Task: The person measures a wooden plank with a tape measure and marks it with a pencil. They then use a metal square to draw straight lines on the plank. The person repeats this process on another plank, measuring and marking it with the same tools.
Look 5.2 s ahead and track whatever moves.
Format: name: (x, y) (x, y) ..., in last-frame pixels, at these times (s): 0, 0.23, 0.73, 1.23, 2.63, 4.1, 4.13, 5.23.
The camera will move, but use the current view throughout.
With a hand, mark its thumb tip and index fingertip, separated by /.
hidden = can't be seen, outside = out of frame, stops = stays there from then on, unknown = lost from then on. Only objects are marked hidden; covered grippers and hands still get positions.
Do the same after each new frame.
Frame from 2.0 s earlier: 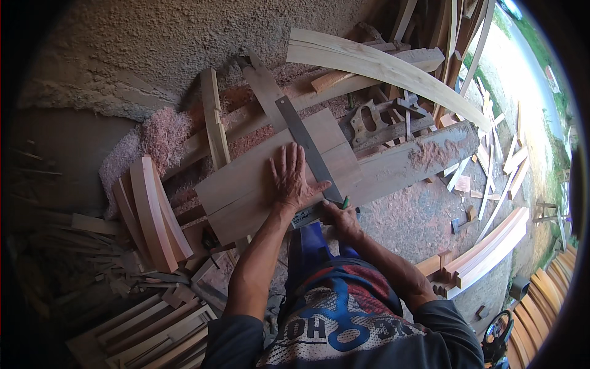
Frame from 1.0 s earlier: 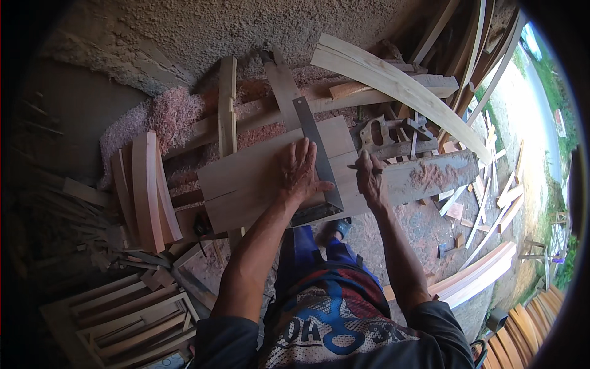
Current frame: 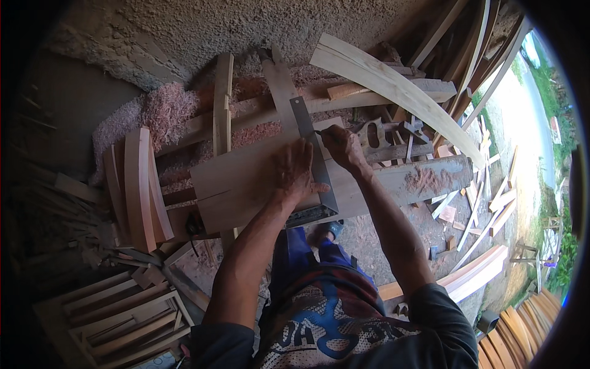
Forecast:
metal try square: (316, 159) (314, 160) (314, 159) (317, 160) (318, 160) (322, 155) (323, 155) (328, 157)
green pencil: (324, 134) (349, 214) hidden hidden (349, 152) hidden hidden hidden
left hand: (326, 190)/(307, 144) (324, 191)/(306, 146) (325, 189)/(305, 144) (328, 190)/(307, 144) (329, 187)/(310, 143) (334, 184)/(314, 141) (335, 184)/(316, 140) (325, 218)/(330, 175)
right hand: (326, 138)/(325, 137) (347, 214)/(349, 214) (332, 203)/(326, 207) (334, 203)/(327, 207) (354, 148)/(346, 150) (340, 198)/(331, 203) (341, 198)/(332, 203) (345, 195)/(337, 202)

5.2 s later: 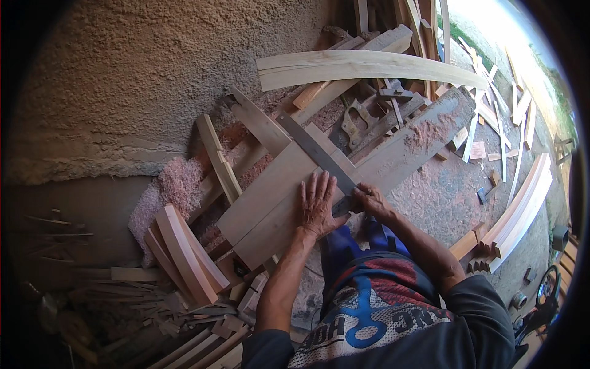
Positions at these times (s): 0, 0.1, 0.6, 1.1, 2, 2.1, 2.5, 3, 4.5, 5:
metal try square: (324, 161) (324, 160) (324, 159) (327, 158) (321, 165) (297, 198) (278, 223) (269, 215) (274, 221) (275, 221)
green pencil: hidden hidden (329, 135) (311, 129) hidden hidden hidden hidden hidden hidden
left hand: (347, 216)/(332, 176) (347, 217)/(332, 176) (346, 218)/(332, 169) (346, 216)/(334, 169) (354, 221)/(333, 180) (339, 228)/(313, 195) (288, 226)/(271, 228) (256, 169)/(234, 176) (247, 175)/(236, 179) (247, 176)/(237, 180)
right hand: (355, 188)/(352, 197) (359, 186)/(358, 194) (329, 139)/(327, 135) (313, 132)/(310, 128) (362, 199)/(362, 202) (359, 205)/(360, 204) (293, 180)/(286, 176) (249, 164)/(247, 163) (252, 170)/(248, 168) (254, 167)/(249, 167)

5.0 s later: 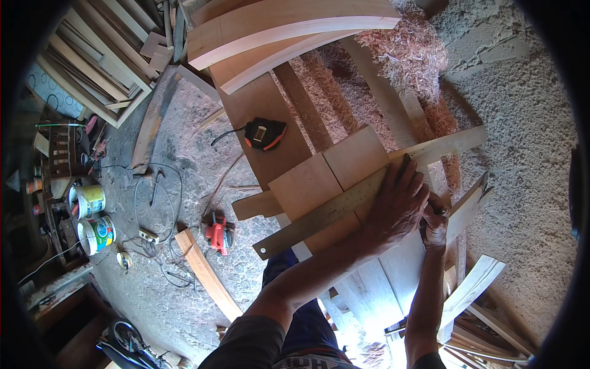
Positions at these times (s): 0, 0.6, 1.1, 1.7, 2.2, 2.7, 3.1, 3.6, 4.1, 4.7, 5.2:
metal try square: (338, 205) (339, 206) (337, 207) (339, 207) (358, 196) (381, 195) (382, 193) (329, 206) (337, 205) (326, 216) (342, 204)
green pencil: hidden hidden hidden hidden (484, 253) (457, 301) (453, 287) (379, 216) (308, 214) (335, 195) (429, 160)
left hand: (423, 207)/(423, 187) (420, 205)/(424, 188) (413, 206)/(416, 188) (413, 207)/(417, 191) (413, 198)/(421, 188) (406, 192)/(413, 182) (410, 198)/(416, 188) (417, 200)/(414, 187) (418, 201)/(419, 188) (389, 190)/(398, 176) (418, 204)/(418, 188)
right hand: (422, 206)/(420, 191) (450, 195)/(446, 185) (421, 204)/(425, 195) (446, 200)/(445, 189) (493, 237)/(478, 221) (472, 296)/(458, 277) (479, 283)/(456, 259) (364, 221)/(368, 212) (302, 226)/(297, 218) (328, 205)/(323, 200) (425, 161)/(428, 160)

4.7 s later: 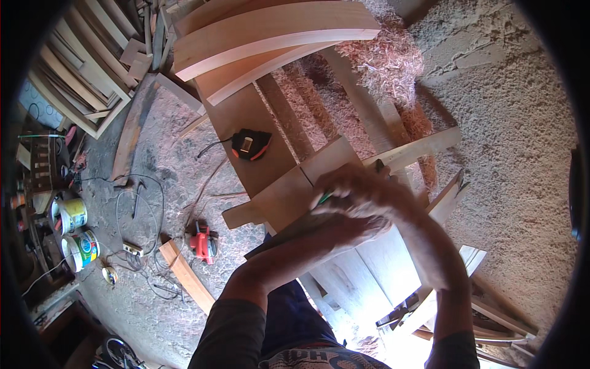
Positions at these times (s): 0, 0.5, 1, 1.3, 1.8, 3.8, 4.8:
metal try square: (312, 220) (327, 208) (324, 207) (324, 208) (322, 209) (326, 205) (323, 210)
green pencil: (323, 200) (407, 163) (417, 206) (417, 207) (416, 203) (291, 225) (382, 158)
left hand: (370, 192)/(378, 179) (398, 204)/(397, 190) (398, 205)/(398, 191) (398, 207)/(397, 190) (397, 208)/(396, 191) (398, 202)/(398, 190) (396, 203)/(397, 186)
right hand: (316, 210)/(312, 205) (404, 164)/(406, 163) (403, 209)/(400, 198) (403, 209)/(400, 197) (401, 208)/(398, 194) (286, 234)/(281, 227) (371, 167)/(368, 163)

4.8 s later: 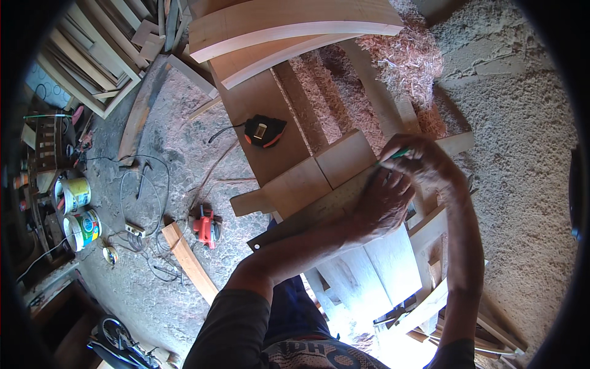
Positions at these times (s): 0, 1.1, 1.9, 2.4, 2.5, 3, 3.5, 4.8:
metal try square: (332, 203) (318, 185) (319, 186) (313, 192) (311, 194) (315, 187) (320, 184) (335, 179)
green pencil: (396, 156) (416, 191) (438, 192) (348, 179) (334, 179) (301, 189) (293, 192) (388, 133)
left hand: (406, 202)/(408, 185) (406, 186)/(402, 173) (404, 185)/(403, 173) (404, 185)/(401, 173) (406, 182)/(402, 172) (408, 184)/(402, 175) (407, 184)/(403, 175) (398, 185)/(409, 157)
right hand: (385, 164)/(382, 160) (405, 197)/(402, 185) (433, 191)/(424, 184) (328, 186)/(329, 177) (319, 186)/(319, 179) (289, 199)/(286, 192) (286, 202)/(281, 194) (377, 135)/(379, 141)

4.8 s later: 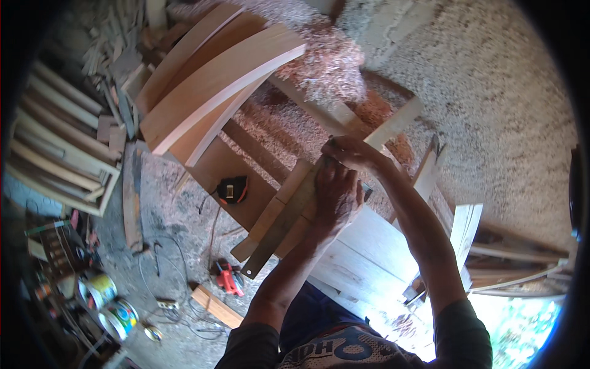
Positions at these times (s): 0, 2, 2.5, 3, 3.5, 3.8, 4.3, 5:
metal try square: (295, 208) (409, 309) (413, 311) (413, 311) (413, 311) (413, 311) (413, 311) hidden
wide wooden plank panel: (343, 238) (343, 238) (343, 238) (343, 238) (346, 238) (363, 217) (382, 178) (292, 152)
left hand: (358, 184)/(355, 157) (301, 278)/(303, 270) (286, 285)/(282, 277) (281, 274)/(280, 270) (288, 239)/(294, 240) (306, 215)/(308, 217) (342, 184)/(341, 181) (196, 237)/(196, 236)
right hand: (324, 151)/(330, 153) (405, 326)/(414, 322) (394, 318)/(406, 312) (400, 299)/(408, 291) (384, 282)/(392, 280) (391, 276)/(391, 275) (409, 246)/(417, 240) (165, 214)/(165, 207)

